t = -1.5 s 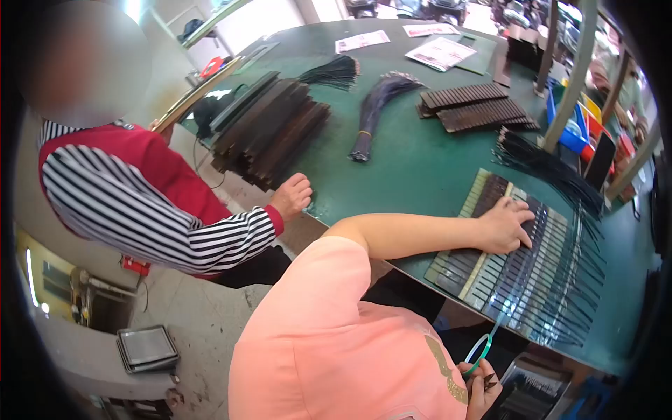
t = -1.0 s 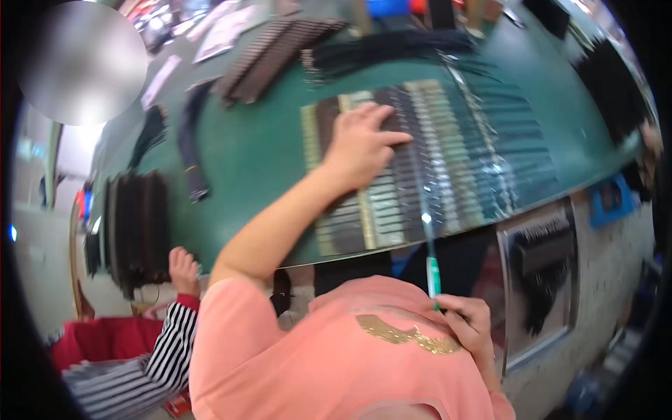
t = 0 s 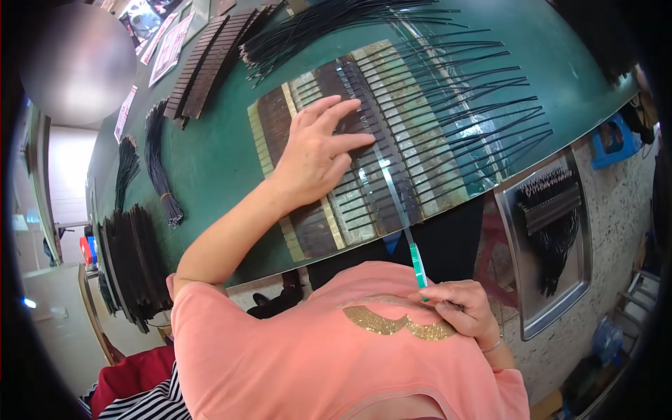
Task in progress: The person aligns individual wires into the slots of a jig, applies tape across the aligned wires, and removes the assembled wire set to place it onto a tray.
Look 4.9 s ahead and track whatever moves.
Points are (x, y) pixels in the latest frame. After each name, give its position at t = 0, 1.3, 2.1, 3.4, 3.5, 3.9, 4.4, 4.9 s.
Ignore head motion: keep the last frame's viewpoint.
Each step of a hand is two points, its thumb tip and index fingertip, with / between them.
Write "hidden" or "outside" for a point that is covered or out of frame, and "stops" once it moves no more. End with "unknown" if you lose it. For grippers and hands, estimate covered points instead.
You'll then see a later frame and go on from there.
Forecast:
green tape roll: (419, 269) (418, 266) (417, 266) (416, 274) (416, 272) (416, 275) (419, 278) (411, 283)
small black thread snips: (454, 306) (455, 308) (452, 307) (461, 235) (456, 233) (455, 232) (466, 225) (418, 224)
left hand: (333, 152)/(366, 136) (348, 196)/(384, 182) (358, 226)/(392, 209) (409, 259)/(412, 247) (410, 258)/(413, 247) (410, 259)/(411, 248) (414, 262)/(416, 249) (405, 259)/(412, 247)
right hand: (433, 306)/(419, 291) (434, 308)/(419, 292) (432, 308)/(418, 295) (455, 219)/(437, 238) (453, 220)/(439, 240) (450, 222)/(441, 240) (463, 218)/(455, 236) (422, 226)/(441, 234)

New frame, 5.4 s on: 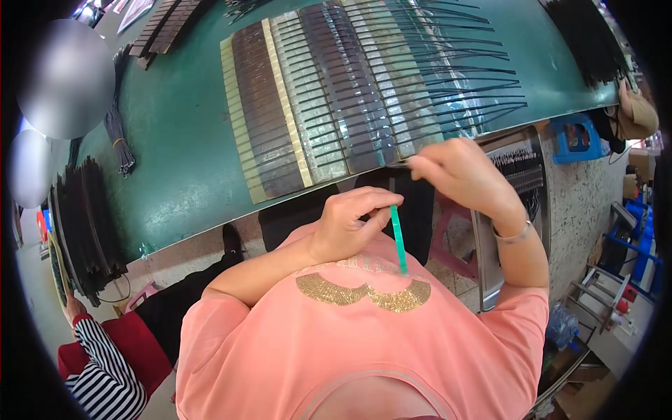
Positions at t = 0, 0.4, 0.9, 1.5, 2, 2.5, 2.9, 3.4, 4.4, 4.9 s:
green tape roll: (399, 239) (422, 218) (406, 195) (405, 203) (463, 182) (500, 151) (523, 129) (544, 108) (520, 48) (512, 36)
small black thread snips: (402, 164) (521, 85) (489, 107) (540, 76) stops
left hand: (388, 213)/(400, 199) (407, 191)/(425, 172) (390, 165)/(407, 144) (384, 169)/(409, 152) (424, 163)/(462, 122) (469, 30)/outside (479, 70)/(472, 50) (492, 55)/(481, 54) (501, 27)/(487, 39) (495, 55)/(487, 51)
right hand: (412, 162)/(423, 174) (518, 88)/(512, 75) (474, 117)/(468, 109) (530, 82)/(525, 66) (476, 165)/(460, 167) (520, 89)/(518, 94) (504, 53)/(497, 55) (536, 113)/(530, 105) (525, 52)/(515, 52) (509, 46)/(501, 54)

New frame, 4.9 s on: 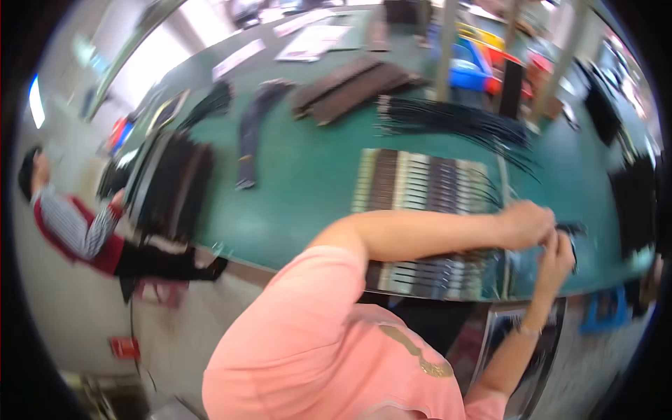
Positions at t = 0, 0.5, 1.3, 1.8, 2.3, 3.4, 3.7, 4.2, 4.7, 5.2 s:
green tape roll: (559, 221) (560, 210) (544, 256) (547, 235) (547, 238) (535, 284) (521, 284) (518, 287) (518, 288) (484, 344)
small black thread snips: (574, 253) (574, 253) (574, 253) (574, 253) (574, 253) (574, 253) (575, 250) (558, 270) (539, 257) (578, 246)
left hand: (540, 237)/(536, 232) (541, 243)/(526, 253) (546, 219)/(535, 231) (535, 244)/(524, 254) (533, 252)/(519, 250) (536, 270)/(536, 267) (529, 264)/(530, 264) (527, 267)/(526, 268) (525, 269)/(526, 269) (487, 324)/(497, 323)
right hand: (553, 231)/(545, 236) (551, 233)/(560, 210) (539, 274)/(565, 252) (546, 246)/(552, 229) (529, 254)/(527, 237) (571, 283)/(585, 268) (570, 258)/(584, 242) (565, 264)/(556, 281) (544, 256)/(546, 269) (577, 248)/(585, 234)

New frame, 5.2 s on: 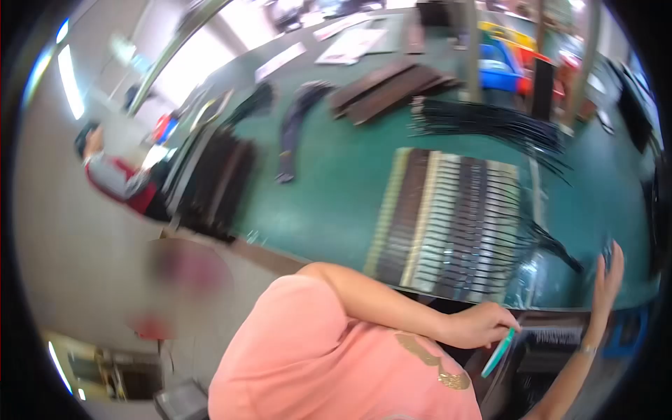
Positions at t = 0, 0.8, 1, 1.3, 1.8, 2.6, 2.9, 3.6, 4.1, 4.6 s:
green tape roll: (499, 352) (485, 342) (483, 341) (479, 334) (480, 318) (490, 313) stops
left hand: (504, 331)/(515, 331) (492, 325)/(508, 312) (489, 323)/(505, 310) (483, 322)/(496, 309) (476, 323)/(494, 308) (431, 211)/(445, 201) (447, 180)/(457, 168) (466, 159)/(471, 152) (467, 147)/(466, 146) (478, 153)/(468, 146)
right hand: (605, 258)/(615, 243) (515, 324)/(522, 308) (509, 320)/(513, 302) (502, 326)/(511, 300) (486, 324)/(509, 293) (471, 340)/(473, 326) (452, 330)/(451, 316) (443, 332)/(437, 324) (450, 329)/(446, 304) (454, 324)/(446, 299)

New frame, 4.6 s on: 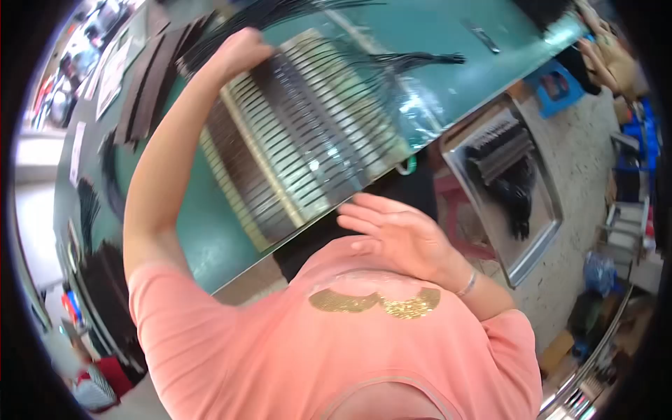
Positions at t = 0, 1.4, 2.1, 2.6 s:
slotted strip with black wires: (308, 124) (361, 79) (542, 171) (507, 157)
left hand: (268, 48)/(256, 51) outside (537, 68)/(524, 55) (351, 78)/(356, 70)
right hand: (385, 214)/(356, 197) (431, 174)/(405, 143) (521, 204)/(521, 199) (487, 177)/(487, 174)

